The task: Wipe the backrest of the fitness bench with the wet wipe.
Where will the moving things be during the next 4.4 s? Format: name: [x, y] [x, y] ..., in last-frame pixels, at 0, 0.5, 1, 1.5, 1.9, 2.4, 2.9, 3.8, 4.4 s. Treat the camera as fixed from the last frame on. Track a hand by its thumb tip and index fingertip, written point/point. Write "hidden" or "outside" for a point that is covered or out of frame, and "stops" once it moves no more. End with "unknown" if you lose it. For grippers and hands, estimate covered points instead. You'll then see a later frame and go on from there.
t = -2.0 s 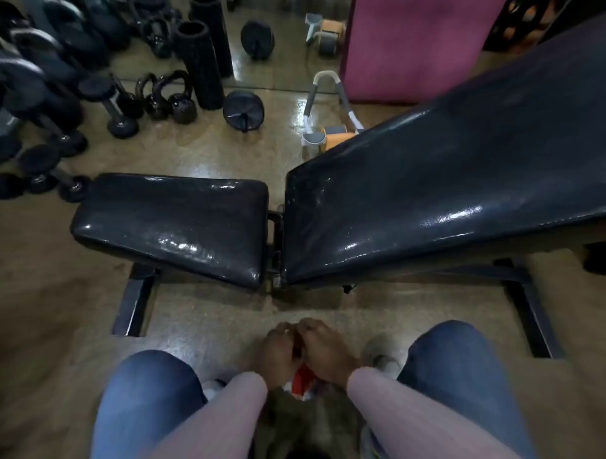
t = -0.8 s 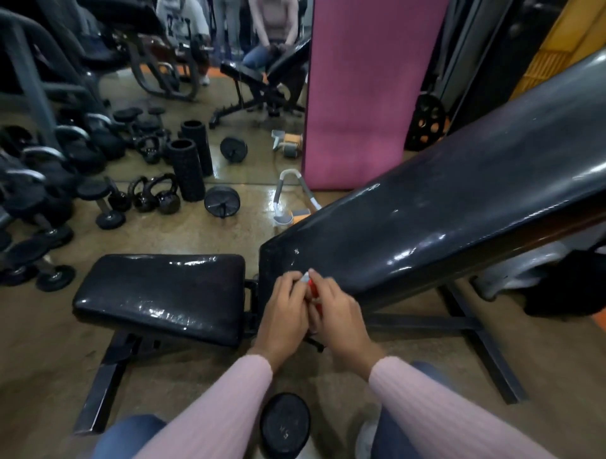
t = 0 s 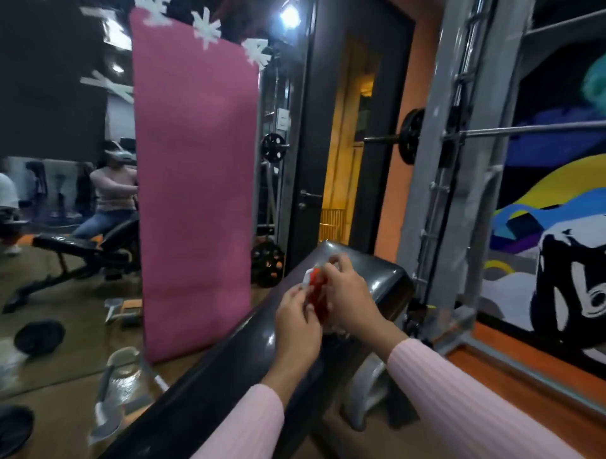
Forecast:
red and white wet wipe: [316, 292] [347, 271] [356, 276] [355, 273] [364, 269] [359, 265] [340, 264] [335, 262] [330, 261]
left hand: [307, 302]/[313, 279] [350, 295]/[343, 278] [335, 293]/[336, 278] [334, 293]/[333, 277] [334, 293]/[334, 278] [330, 293]/[335, 293] [331, 292]/[333, 281] [332, 298]/[334, 278] [329, 308]/[326, 301]
right hand: [312, 300]/[318, 278] [340, 285]/[342, 271] [358, 288]/[353, 265] [354, 286]/[350, 261] [369, 279]/[357, 257] [366, 273]/[350, 255] [341, 273]/[332, 256] [329, 266]/[327, 257] [325, 268]/[319, 260]

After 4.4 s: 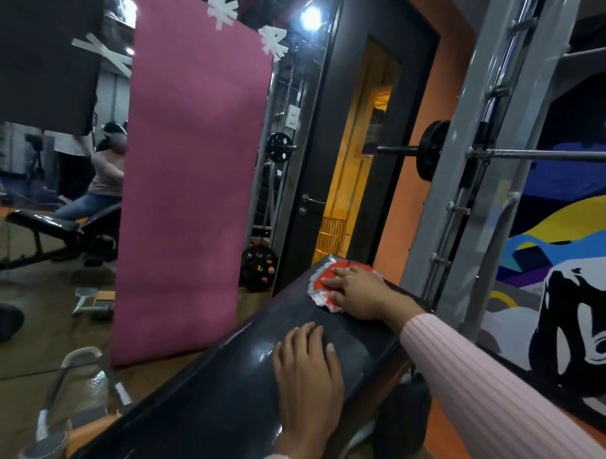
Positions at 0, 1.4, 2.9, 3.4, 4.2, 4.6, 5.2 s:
red and white wet wipe: [334, 283] [316, 285] [316, 277] [310, 287] [335, 291] [350, 306] [346, 320]
left hand: [330, 349]/[326, 336] [319, 354]/[319, 339] [314, 354]/[316, 336] [314, 355]/[315, 337] [314, 354]/[315, 335] [313, 356]/[315, 339] [315, 363]/[319, 345]
right hand: [329, 291]/[321, 279] [315, 290]/[304, 281] [319, 284]/[309, 274] [309, 303]/[298, 295] [336, 303]/[321, 289] [352, 317]/[337, 295] [330, 337]/[320, 316]

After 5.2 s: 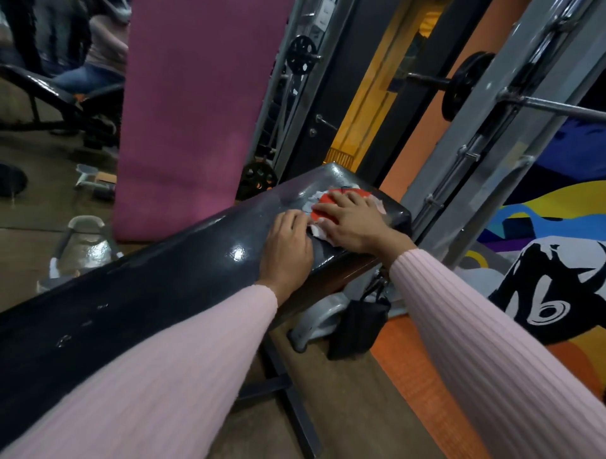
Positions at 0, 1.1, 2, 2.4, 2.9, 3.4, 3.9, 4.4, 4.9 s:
red and white wet wipe: [336, 210] [325, 232] [314, 235] [302, 238] [310, 218] [299, 219] [287, 205] [264, 208] [252, 212]
left hand: [302, 234]/[308, 224] [284, 256]/[292, 243] [266, 253]/[276, 233] [276, 255]/[283, 243] [251, 258]/[263, 236] [249, 265]/[261, 238] [248, 263]/[260, 237] [248, 264]/[255, 232] [245, 263]/[255, 234]
right hand: [319, 220]/[314, 204] [320, 237]/[303, 220] [311, 242]/[290, 228] [295, 246]/[277, 229] [305, 222]/[291, 208] [289, 220]/[279, 206] [275, 213]/[267, 197] [251, 226]/[241, 207] [247, 227]/[233, 211]

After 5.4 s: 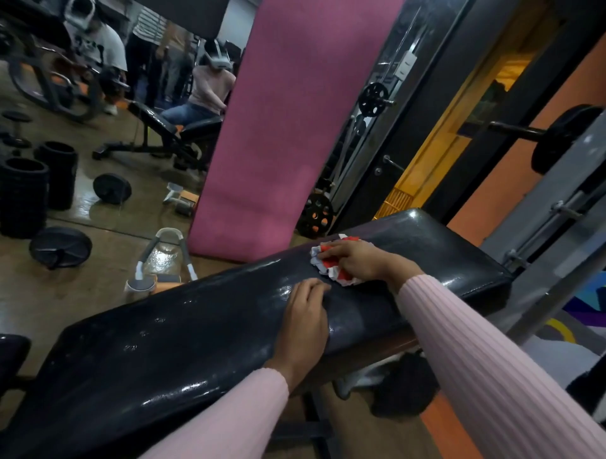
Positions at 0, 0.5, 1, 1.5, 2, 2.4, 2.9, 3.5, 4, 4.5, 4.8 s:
red and white wet wipe: [336, 258] [325, 270] [314, 268] [320, 254] [310, 258] [313, 265] [321, 275] [327, 301] [328, 315] [320, 331] [328, 316]
left hand: [312, 306]/[325, 286] [287, 306]/[301, 284] [285, 309]/[301, 286] [286, 308]/[302, 292] [286, 305]/[299, 286] [290, 299]/[298, 277] [325, 280]/[315, 261] [345, 312]/[349, 286] [341, 329]/[348, 299] [332, 355]/[341, 316] [355, 330]/[356, 299]
right hand: [342, 259]/[321, 252] [326, 269]/[304, 259] [315, 268]/[296, 258] [315, 261]/[302, 243] [300, 268]/[287, 252] [311, 267]/[289, 250] [360, 259]/[351, 253] [357, 260]/[353, 257] [356, 260]/[349, 257] [361, 261]/[354, 256] [361, 257]/[354, 252]

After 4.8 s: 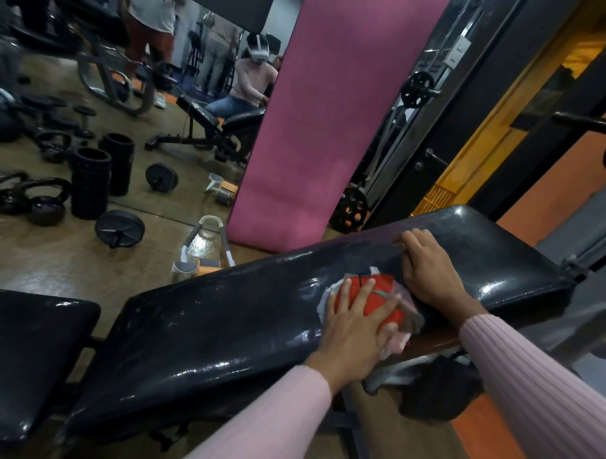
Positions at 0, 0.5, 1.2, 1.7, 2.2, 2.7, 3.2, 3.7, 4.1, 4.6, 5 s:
red and white wet wipe: [369, 307] [335, 324] [333, 319] [329, 304] [322, 278] [333, 260] [310, 259] [305, 257] [311, 261] [298, 257] [309, 261]
left hand: [398, 322]/[398, 293] [352, 336]/[361, 303] [351, 333]/[362, 299] [343, 314]/[353, 285] [339, 286]/[344, 261] [352, 263]/[350, 248] [329, 255]/[326, 244] [322, 252]/[319, 241] [330, 261]/[325, 243] [313, 251]/[309, 242] [329, 259]/[327, 243]
right hand: [405, 251]/[398, 246] [403, 253]/[397, 248] [403, 254]/[395, 247] [401, 256]/[394, 249] [400, 255]/[391, 247] [399, 255]/[392, 248] [400, 254]/[390, 246] [400, 259]/[391, 246] [386, 262]/[380, 257] [367, 259]/[364, 257] [359, 259]/[362, 259]

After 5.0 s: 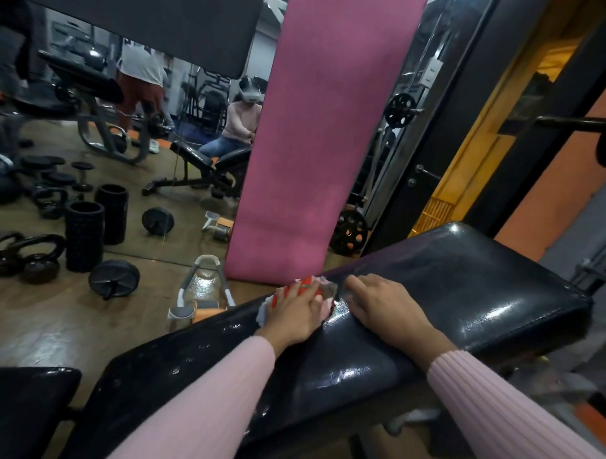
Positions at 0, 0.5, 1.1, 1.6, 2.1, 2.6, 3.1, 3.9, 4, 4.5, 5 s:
red and white wet wipe: [298, 300] [298, 303] [278, 309] [271, 321] [275, 340] [264, 355] [262, 372] [259, 356] [245, 359] [224, 371] [234, 366]
left hand: [319, 297]/[317, 278] [320, 299]/[318, 280] [296, 302]/[293, 286] [288, 315]/[286, 296] [295, 335]/[297, 312] [284, 349]/[281, 320] [284, 368]/[279, 334] [298, 363]/[288, 325] [272, 354]/[269, 327] [247, 363]/[248, 334] [260, 357]/[260, 329]
right hand: [348, 296]/[352, 294] [348, 292]/[362, 297] [348, 293]/[362, 296] [343, 299]/[355, 302] [334, 316]/[332, 315] [346, 329]/[332, 314] [344, 326]/[332, 315] [292, 346]/[282, 329] [300, 344]/[289, 325] [318, 325]/[305, 309] [319, 324]/[305, 308]

